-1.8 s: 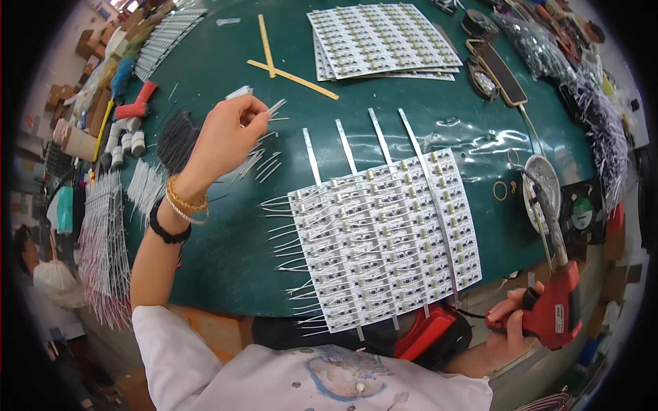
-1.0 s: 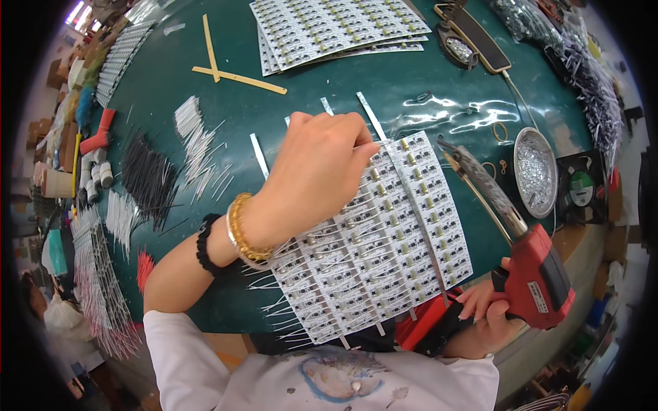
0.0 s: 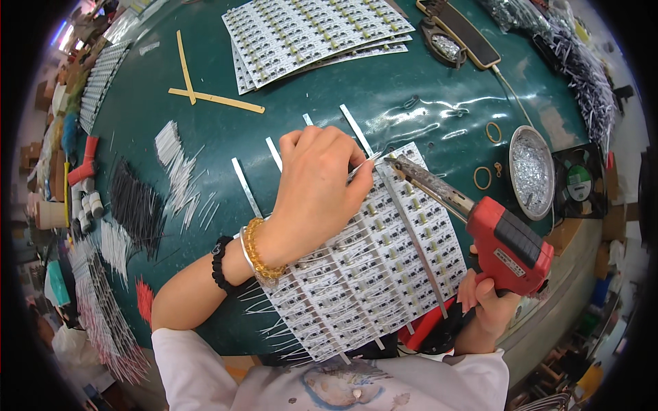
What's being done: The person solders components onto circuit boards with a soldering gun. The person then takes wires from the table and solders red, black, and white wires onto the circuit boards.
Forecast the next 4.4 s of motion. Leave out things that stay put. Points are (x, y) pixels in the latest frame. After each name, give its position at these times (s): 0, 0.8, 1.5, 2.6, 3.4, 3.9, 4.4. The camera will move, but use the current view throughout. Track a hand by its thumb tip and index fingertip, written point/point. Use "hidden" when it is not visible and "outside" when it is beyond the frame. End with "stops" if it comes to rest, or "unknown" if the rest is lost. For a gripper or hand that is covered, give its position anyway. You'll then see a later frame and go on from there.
red soldering gun: (486, 216) (490, 224) (487, 220) (484, 218) (508, 238) (492, 233) (488, 234)
small bunch of white wires: (368, 165) (374, 166) (375, 166) (376, 164) (391, 176) (384, 177) (383, 176)
right hand: (475, 285)/(485, 240) (490, 290)/(483, 249) (485, 283)/(480, 248) (483, 277)/(482, 246) (502, 305)/(495, 257) (490, 300)/(481, 262) (488, 297)/(483, 260)

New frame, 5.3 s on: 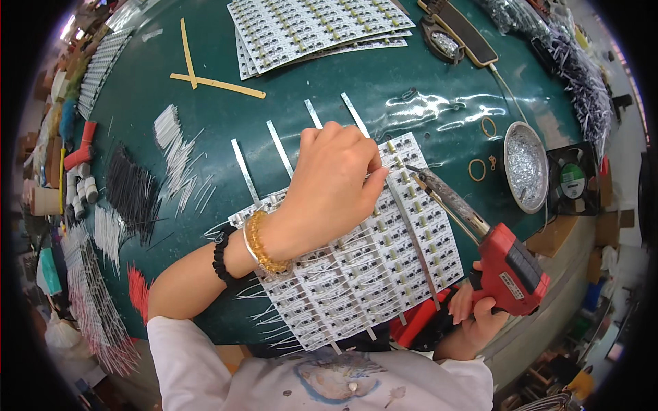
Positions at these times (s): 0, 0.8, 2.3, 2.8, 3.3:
red soldering gun: (497, 242) (489, 245) (489, 258) (481, 261) (509, 257)
small bunch of white wires: (388, 170) (387, 169) (392, 183) (394, 184) hidden
left hand: (377, 173)/(370, 173) (378, 173)/(369, 174) (381, 187)/(377, 184) (380, 189)/(378, 187) (374, 180)/(368, 175)
right hand: (490, 305)/(481, 258) (478, 303)/(474, 262) (476, 317)/(473, 271) (466, 315)/(465, 279) (491, 309)/(486, 267)

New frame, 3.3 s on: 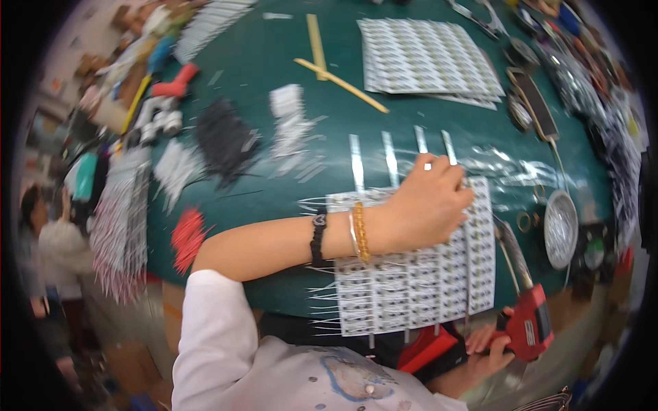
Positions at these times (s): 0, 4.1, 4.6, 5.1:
red soldering gun: (529, 300) hidden (507, 323) (507, 324)
left hand: (447, 205)/(445, 200) (456, 236)/(449, 237) stops

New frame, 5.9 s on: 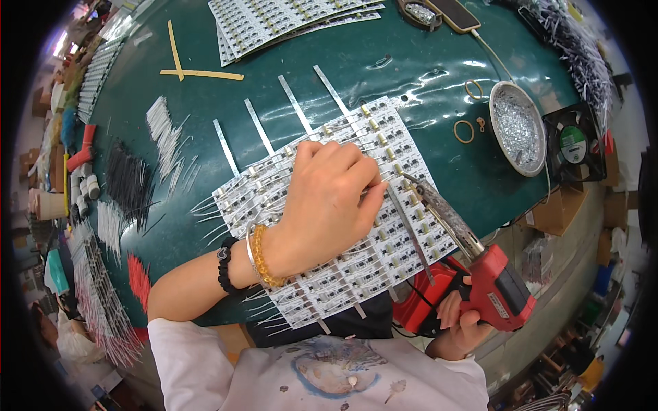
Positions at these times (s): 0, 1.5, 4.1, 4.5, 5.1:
red soldering gun: (488, 263) hidden (488, 271) (484, 275) (481, 278)
small bunch of white wires: (378, 185) (393, 187) (394, 186) (391, 195) (392, 194)
left hand: (378, 184)/(370, 186) (385, 192)/(377, 197) (387, 190)/(381, 192) (384, 199)/(378, 197) (385, 198)/(376, 197)

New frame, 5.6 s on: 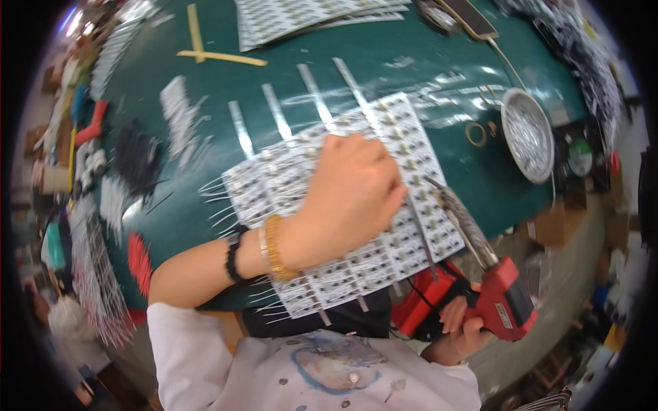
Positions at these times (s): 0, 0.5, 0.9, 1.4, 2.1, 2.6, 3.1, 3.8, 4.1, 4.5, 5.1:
red soldering gun: (499, 275) (504, 275) (508, 275) (507, 295) (489, 295) (494, 296) (488, 300) (504, 303) (500, 310) (485, 308) (496, 315)
small bunch of white wires: hidden (180, 106) (254, 132) (420, 205) (401, 202) (400, 202) (402, 212) (422, 203) (423, 213) (413, 218) (416, 217)
left hand: (404, 191)/(395, 190) (181, 106)/(177, 100) (181, 105)/(175, 108) (404, 210)/(400, 209) (400, 207)/(391, 209) (399, 207)/(390, 209) (403, 213)/(395, 211) (401, 209)/(401, 207) (413, 219)/(409, 220) stops

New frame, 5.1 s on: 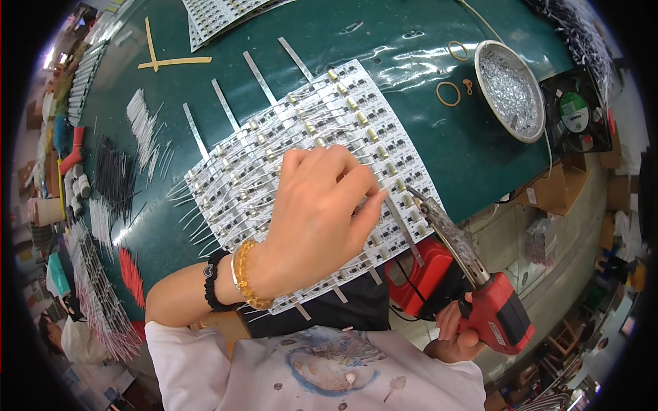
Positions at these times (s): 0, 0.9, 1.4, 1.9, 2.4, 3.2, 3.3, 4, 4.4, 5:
red soldering gun: (491, 290) (474, 295) (489, 307) (477, 297) (479, 302) (478, 303) (479, 303) (487, 305) (478, 304) (489, 306)
small bunch of white wires: (378, 193) (383, 203) (386, 209) (389, 200) (387, 202) (394, 212) (395, 213) (397, 211) (401, 222) hidden
left hand: (372, 196)/(363, 200) (372, 207)/(365, 209) (377, 214)/(372, 212) (384, 210)/(371, 212) (384, 211)/(370, 213) (386, 218)/(376, 223) (388, 219)/(378, 223) (386, 216)/(375, 221) (391, 226)/(378, 233) (376, 230)/(367, 232)
right hand: (461, 358)/(462, 295) (440, 336)/(458, 310) (452, 348)/(450, 322) (458, 348)/(460, 308) (459, 346)/(459, 315) (444, 347)/(448, 329) (448, 343)/(442, 338) (461, 366)/(458, 305) (461, 355)/(453, 323) (462, 367)/(459, 307)

